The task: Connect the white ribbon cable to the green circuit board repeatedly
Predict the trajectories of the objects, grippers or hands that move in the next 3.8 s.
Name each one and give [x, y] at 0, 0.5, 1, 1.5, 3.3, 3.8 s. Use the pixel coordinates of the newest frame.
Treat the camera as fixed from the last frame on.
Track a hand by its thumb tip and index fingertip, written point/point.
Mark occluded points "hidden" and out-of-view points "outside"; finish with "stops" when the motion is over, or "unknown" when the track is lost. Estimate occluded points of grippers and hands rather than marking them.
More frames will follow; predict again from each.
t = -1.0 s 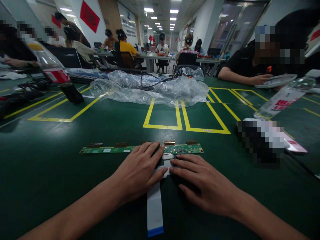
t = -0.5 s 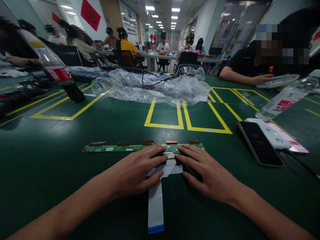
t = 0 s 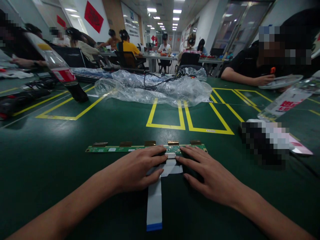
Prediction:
white ribbon cable: [155, 187] [154, 185] [156, 185] [145, 176] hidden [151, 175]
long green circuit board: [146, 149] [148, 150] [149, 149] [149, 141] [28, 130] [28, 130]
left hand: [161, 171]/[170, 158] [159, 169]/[171, 161] [160, 167]/[171, 159] [160, 155]/[164, 146] unknown

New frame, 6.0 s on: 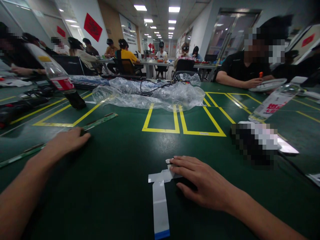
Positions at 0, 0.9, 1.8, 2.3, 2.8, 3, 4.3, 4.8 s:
right hand: [182, 188]/[168, 171] [180, 186]/[167, 169] [179, 184]/[168, 165] [182, 174]/[171, 164] [181, 174]/[172, 161] [181, 174]/[172, 161] [183, 176]/[172, 162] [182, 176]/[172, 163]

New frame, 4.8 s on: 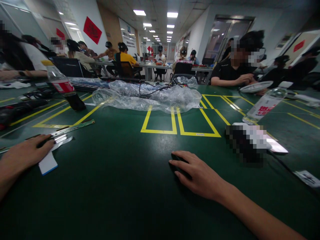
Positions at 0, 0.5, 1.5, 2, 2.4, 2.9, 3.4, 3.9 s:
white ribbon cable: hidden [54, 155] [153, 187] [156, 186] [156, 186] [154, 184] stops
long green circuit board: hidden [52, 136] [52, 136] [91, 139] [119, 141] [153, 143] [149, 148] [149, 148]
right hand: [179, 174]/[169, 162] [179, 174]/[169, 162] [176, 185]/[163, 165] [178, 183]/[166, 169] [178, 183]/[166, 169] [176, 182]/[165, 169] [176, 181]/[164, 167] [176, 180]/[165, 164]

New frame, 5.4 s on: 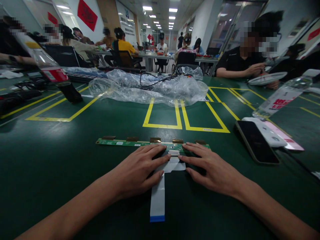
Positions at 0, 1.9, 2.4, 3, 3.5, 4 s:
white ribbon cable: [159, 181] hidden hidden [65, 162] [154, 170] [162, 173]
long green circuit board: [153, 145] hidden hidden [31, 132] stops
right hand: [188, 171]/[177, 156] [190, 166]/[179, 153] [189, 167]/[178, 155] [189, 166]/[179, 156] [188, 173]/[177, 156] [184, 179]/[172, 157]

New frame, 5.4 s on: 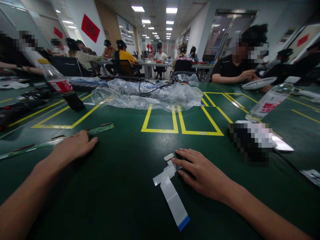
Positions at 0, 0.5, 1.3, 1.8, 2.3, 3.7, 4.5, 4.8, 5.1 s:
white ribbon cable: [169, 187] [168, 187] [165, 189] [151, 177] [144, 183] [145, 192] [152, 192] [152, 192] [149, 192]
long green circuit board: hidden [139, 145] [128, 150] [133, 153] [136, 152] [138, 157] stops
right hand: [183, 174]/[171, 161] [180, 176]/[171, 161] [178, 180]/[168, 164] [178, 184]/[167, 167] [179, 188]/[165, 176] [180, 184]/[167, 164] [180, 181]/[168, 166] stops

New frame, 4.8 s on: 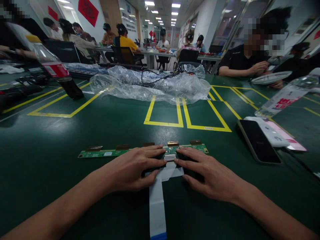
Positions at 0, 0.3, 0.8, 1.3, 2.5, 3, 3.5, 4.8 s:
white ribbon cable: [157, 189] [153, 188] [155, 188] [154, 185] hidden hidden hidden [167, 174]
long green circuit board: [144, 152] [144, 152] [144, 151] [146, 148] hidden [25, 130] stops
left hand: [157, 172]/[170, 165] [156, 171]/[169, 163] [157, 170]/[169, 162] [164, 160]/[170, 149] unknown
right hand: [186, 178]/[174, 162] [186, 177]/[174, 162] [186, 173]/[173, 161] [186, 172]/[173, 159] [190, 166]/[178, 158] [190, 166]/[179, 159] [190, 166]/[178, 159] [184, 180]/[174, 155]

